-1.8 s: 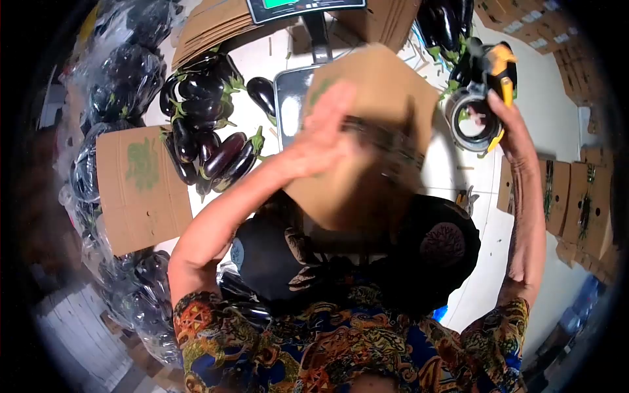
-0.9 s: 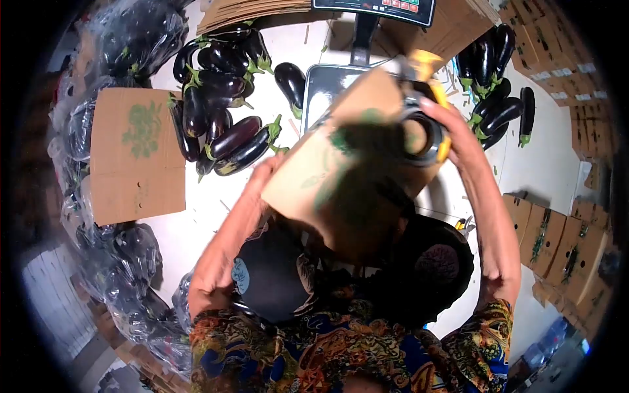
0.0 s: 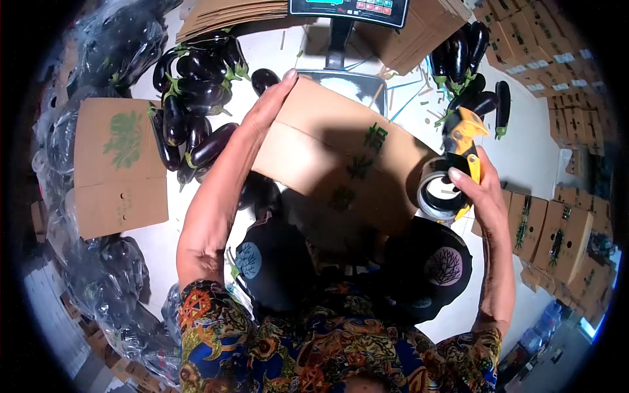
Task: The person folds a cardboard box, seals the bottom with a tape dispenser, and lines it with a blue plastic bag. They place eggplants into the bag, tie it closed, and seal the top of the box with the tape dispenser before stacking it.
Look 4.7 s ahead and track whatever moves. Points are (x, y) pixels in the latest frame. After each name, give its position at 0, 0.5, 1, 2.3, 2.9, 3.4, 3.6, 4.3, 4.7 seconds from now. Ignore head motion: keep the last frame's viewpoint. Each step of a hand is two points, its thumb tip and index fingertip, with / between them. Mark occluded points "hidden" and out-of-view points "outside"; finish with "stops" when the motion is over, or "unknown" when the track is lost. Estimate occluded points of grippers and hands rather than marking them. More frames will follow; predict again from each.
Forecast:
cardboard box with green print: (341, 159) (334, 171) (334, 171) (352, 164) (342, 163) (339, 170) (346, 156) stops
yellow tape dispenser: (454, 163) (385, 133) (363, 136) (363, 144) (364, 143) (352, 146) (414, 179) (420, 193) (423, 210)
left hand: (298, 75)/(307, 78) (306, 94)/(331, 107) (294, 115)/(304, 128) (294, 132)/(291, 126) (293, 95)/(315, 99) (311, 91)/(300, 77) (307, 91)/(297, 79) (310, 93)/(307, 79) (310, 88)/(295, 80)
right hand: (451, 170)/(452, 150) (360, 164)/(392, 132) (341, 171)/(372, 133) (334, 165)/(347, 130) (334, 167)/(351, 131) (367, 176)/(384, 143) (428, 205)/(447, 182) (426, 216)/(439, 194) (426, 223)/(438, 212)

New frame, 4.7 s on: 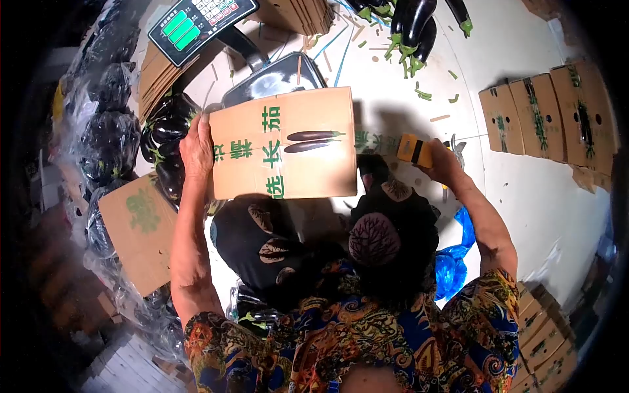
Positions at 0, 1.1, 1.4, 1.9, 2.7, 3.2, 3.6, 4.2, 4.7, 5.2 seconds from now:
yellow tape dispenser: (418, 151) (385, 130) stops
right hand: (419, 164)/(426, 147) (371, 130)/(380, 125) (347, 143)/(352, 140) (429, 125)/(427, 119) (588, 136)/(579, 130) (580, 140)/(597, 169) (563, 154)/(579, 163) (535, 138)/(551, 153) (468, 132)/(468, 132) (352, 90)/(332, 99)

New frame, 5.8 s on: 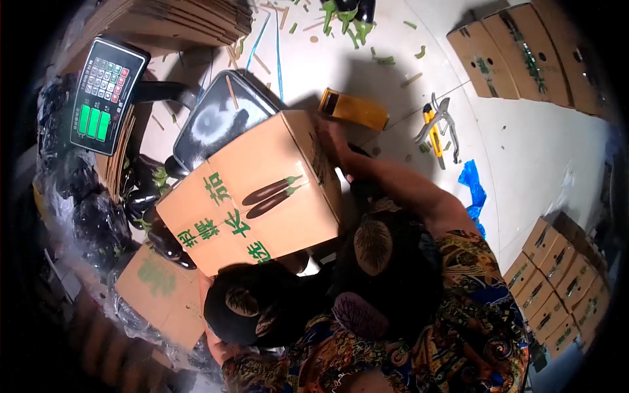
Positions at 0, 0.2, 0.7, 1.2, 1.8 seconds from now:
cardboard box with green print: (254, 195) (249, 191) (264, 147) hidden hidden
right hand: (312, 119)/(307, 129) (317, 140)/(314, 135) (386, 102)/(376, 121) unknown

